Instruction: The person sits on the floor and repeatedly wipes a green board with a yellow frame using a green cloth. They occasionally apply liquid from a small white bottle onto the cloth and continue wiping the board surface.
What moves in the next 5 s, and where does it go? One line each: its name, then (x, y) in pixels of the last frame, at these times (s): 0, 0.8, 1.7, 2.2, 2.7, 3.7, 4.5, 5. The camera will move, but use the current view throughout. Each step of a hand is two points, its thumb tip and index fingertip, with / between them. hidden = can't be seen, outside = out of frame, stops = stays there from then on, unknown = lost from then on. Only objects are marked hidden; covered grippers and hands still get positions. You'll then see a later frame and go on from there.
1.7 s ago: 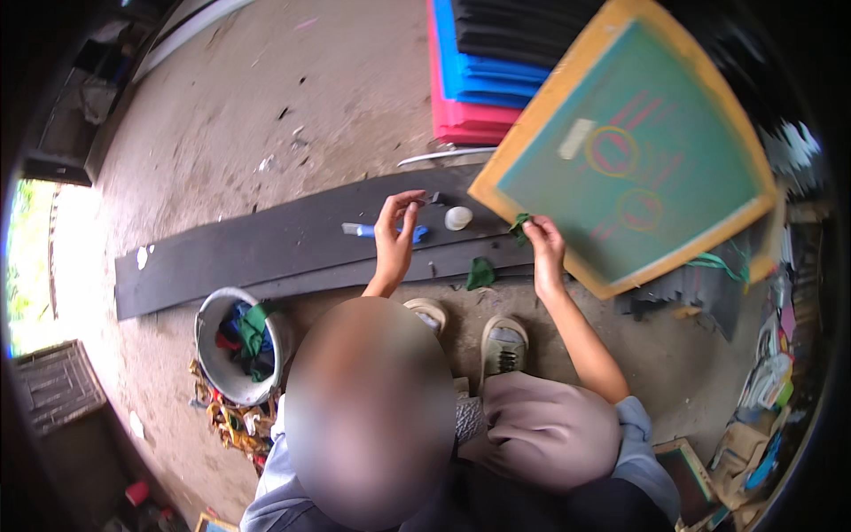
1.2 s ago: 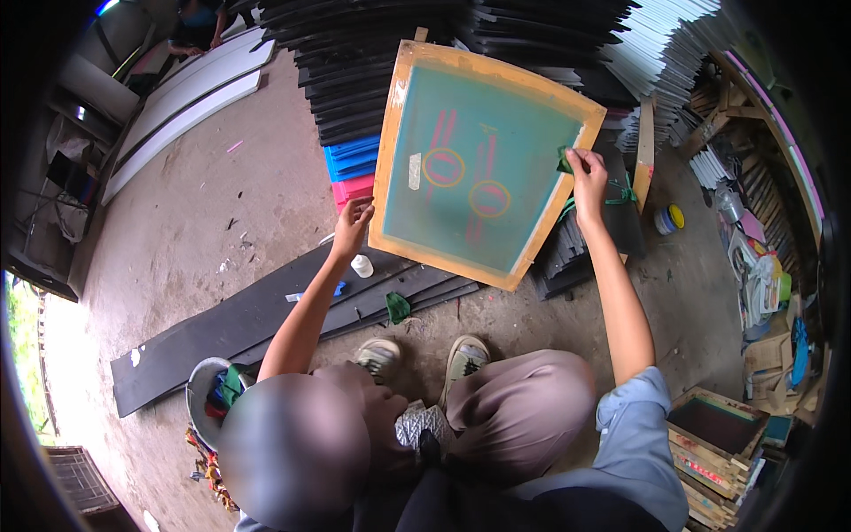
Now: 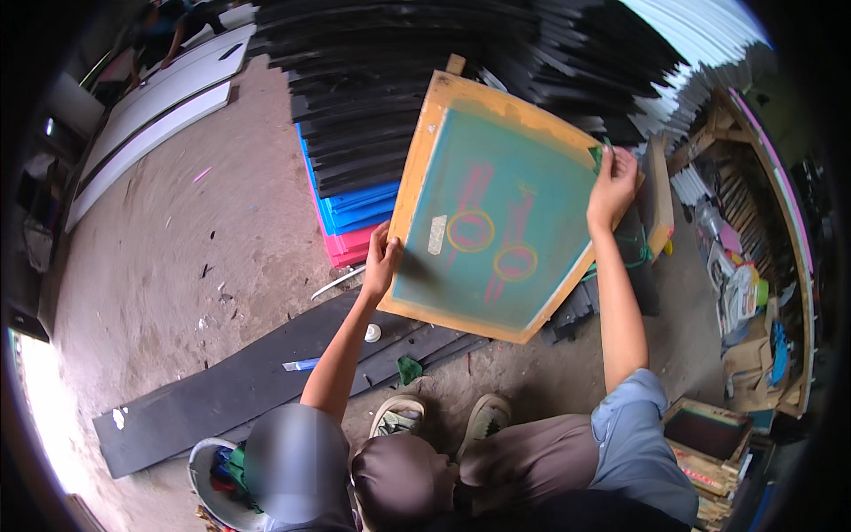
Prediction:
left hand: (396, 237)/(391, 220) (390, 261)/(378, 240) (365, 262)/(374, 251) (400, 259)/(387, 240) (409, 266)/(381, 245) (385, 269)/(367, 248) (336, 292)/(340, 271) (347, 296)/(350, 281)
right hand: (607, 148)/(611, 149) (478, 226)/(479, 188) (414, 275)/(401, 237) (443, 285)/(439, 249) (465, 280)/(468, 244) (462, 231)/(485, 188) (433, 269)/(422, 242) (413, 311)/(393, 292)

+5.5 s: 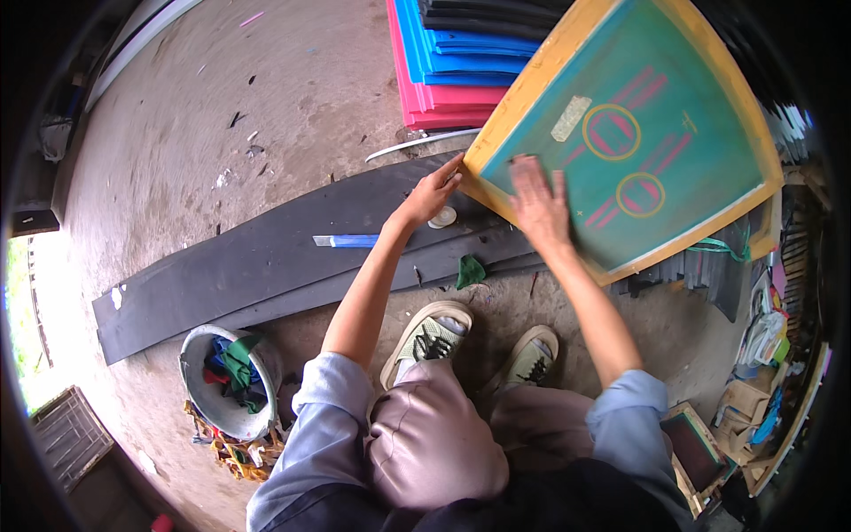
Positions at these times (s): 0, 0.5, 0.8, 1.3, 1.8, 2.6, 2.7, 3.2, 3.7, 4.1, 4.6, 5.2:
small green cloth: hidden (594, 167) hidden hidden hidden (710, 136) (717, 139) (747, 151) (773, 164) (705, 198) (616, 235) hidden
left hand: (461, 175)/(462, 155) (469, 173)/(464, 135) (484, 204)/(468, 161) (510, 197)/(466, 163) (516, 196)/(449, 151) (514, 195)/(448, 146) (516, 196)/(451, 145) (505, 196)/(445, 145) (504, 194)/(444, 144) (505, 195)/(443, 144) (501, 196)/(442, 144) (496, 198)/(444, 144)
right hand: (511, 197)/(515, 162) (566, 197)/(588, 167) (536, 207)/(531, 177) (585, 240)/(583, 218) (617, 232)/(616, 210) (648, 144)/(690, 134) (575, 206)/(599, 176) (638, 195)/(677, 192) (728, 144)/(762, 164) (585, 235)/(622, 251) (567, 222)/(603, 229) (557, 261)/(588, 261)

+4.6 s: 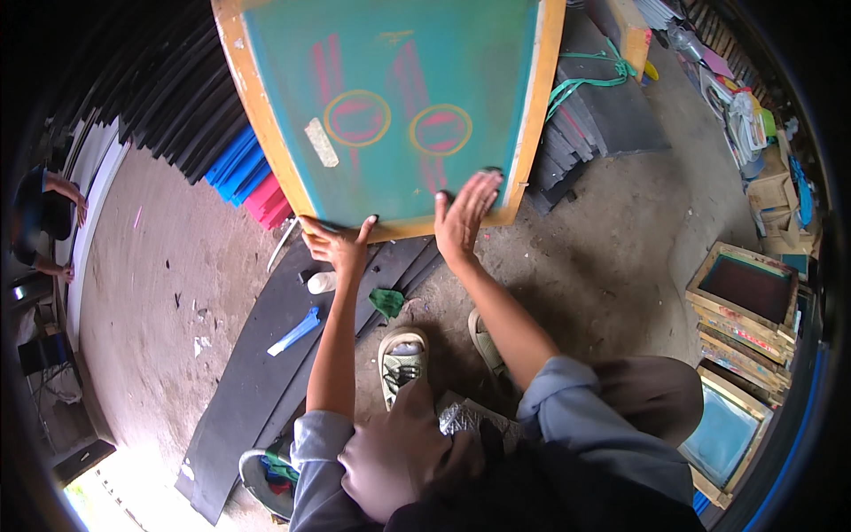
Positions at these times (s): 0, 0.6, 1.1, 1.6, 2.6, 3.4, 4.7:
small green cloth: (492, 172) hidden hidden hidden (547, 112) (511, 182) (400, 202)
left hand: (375, 221)/(299, 223) (373, 225)/(300, 222) (373, 225)/(301, 221) (376, 223)/(304, 220) (373, 224)/(303, 220) (370, 224)/(298, 223) (381, 190)/(369, 169)
right hand: (437, 199)/(474, 177) (465, 233)/(492, 211) (523, 184)/(532, 174) (527, 185)/(531, 172) (552, 116)/(546, 107) (521, 183)/(518, 178) (422, 169)/(420, 168)

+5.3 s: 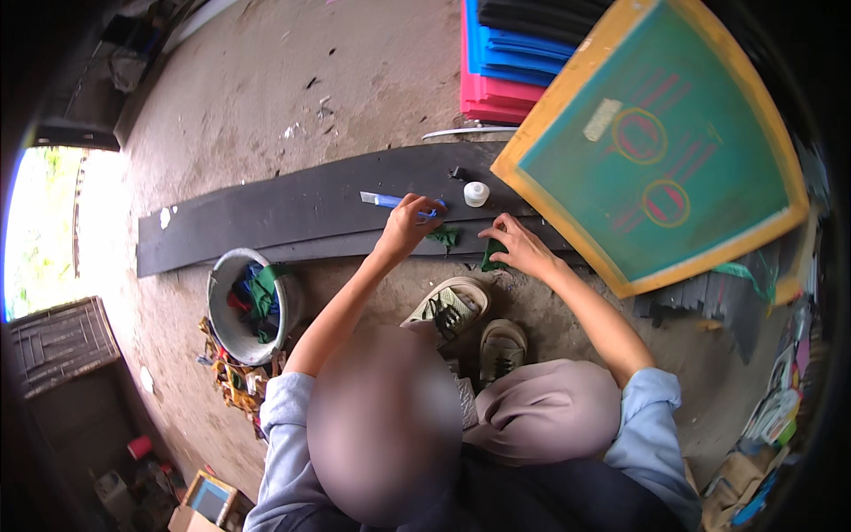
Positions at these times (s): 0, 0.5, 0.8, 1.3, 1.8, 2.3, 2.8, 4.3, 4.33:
small green cloth: (493, 255) (516, 201) (537, 197) (625, 119) (571, 190) (545, 191) (544, 161) (709, 102) (680, 101)
small white bottle: (476, 194) (476, 194) (476, 192) (551, 74) (521, 172) (525, 174) (494, 138) hidden hidden
left hand: (439, 220)/(442, 208) (467, 205)/(461, 175) (488, 208)/(481, 181) (585, 99)/(552, 86) (534, 200)/(492, 146) (510, 191)/(487, 151) (504, 167)/(496, 120) (547, 142)/(532, 108) (546, 141)/(531, 107)
right hand: (495, 255)/(492, 238) (524, 197)/(527, 190) (537, 189)/(538, 193) (631, 85)/(620, 77) (574, 139)/(556, 128) (558, 145)/(543, 140) (562, 134)/(550, 131) (671, 126)/(678, 94) (656, 130)/(658, 95)

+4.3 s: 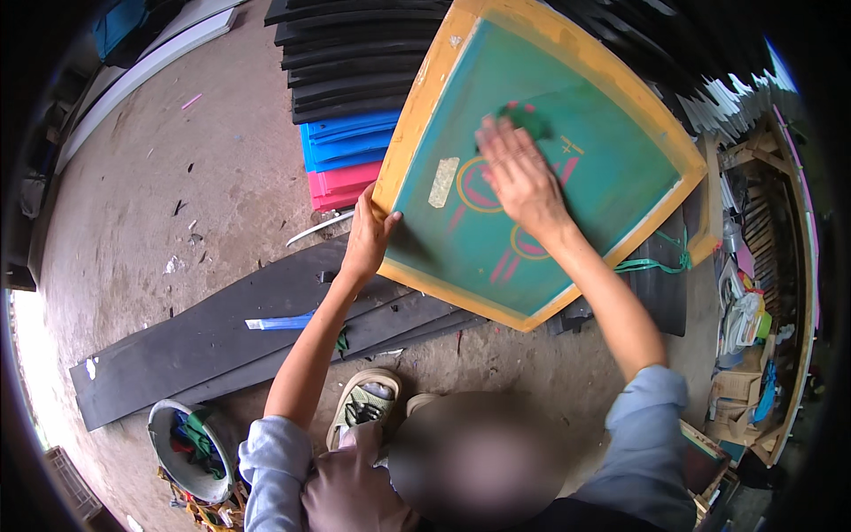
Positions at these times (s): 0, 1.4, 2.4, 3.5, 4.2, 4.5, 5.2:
small green cloth: (524, 122) (488, 130) (539, 92) (537, 89) (512, 112) (546, 79) (464, 152)
right hand: (506, 160)/(499, 123) (504, 148)/(488, 142) (546, 120)/(535, 94) (544, 131)/(533, 102) (503, 145)/(497, 113) (525, 122)/(534, 85) (492, 188)/(468, 161)

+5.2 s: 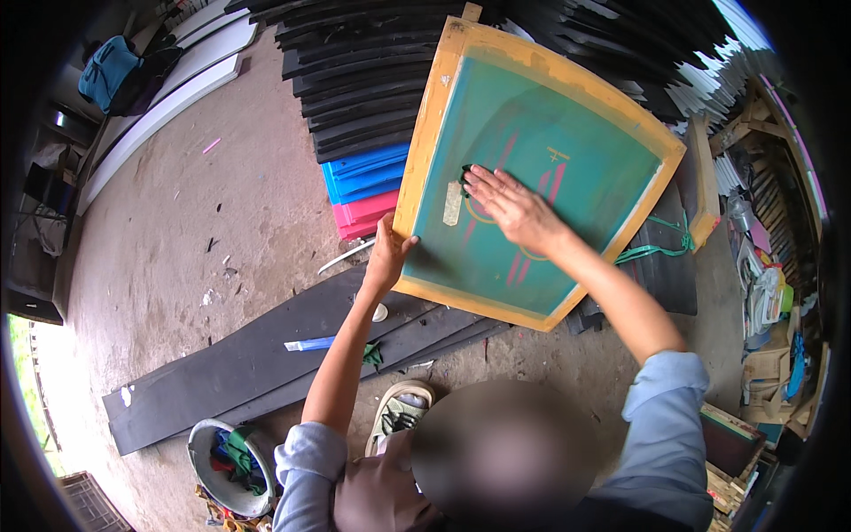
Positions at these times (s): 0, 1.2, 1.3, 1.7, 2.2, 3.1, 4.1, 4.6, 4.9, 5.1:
small green cloth: (467, 178) (481, 113) (520, 87) (520, 95) (447, 210) (504, 130) (529, 171) (507, 173) (447, 264) (421, 286)
left hand: (415, 235)/(394, 211) (414, 238)/(394, 215) (408, 240)/(388, 218) (408, 238)/(388, 216) (414, 240)/(397, 217) (411, 238)/(391, 215) (406, 240)/(388, 220) (426, 259)/(382, 223) (388, 280)/(365, 241) (373, 324)/(353, 287)
right hand: (496, 207)/(471, 187) (503, 148)/(493, 116) (496, 141)/(493, 105) (502, 136)/(502, 105) (455, 249)/(448, 214) (508, 178)/(495, 149) (535, 208)/(523, 181) (505, 210)/(502, 181) (455, 268)/(451, 259) (431, 279)/(424, 277)

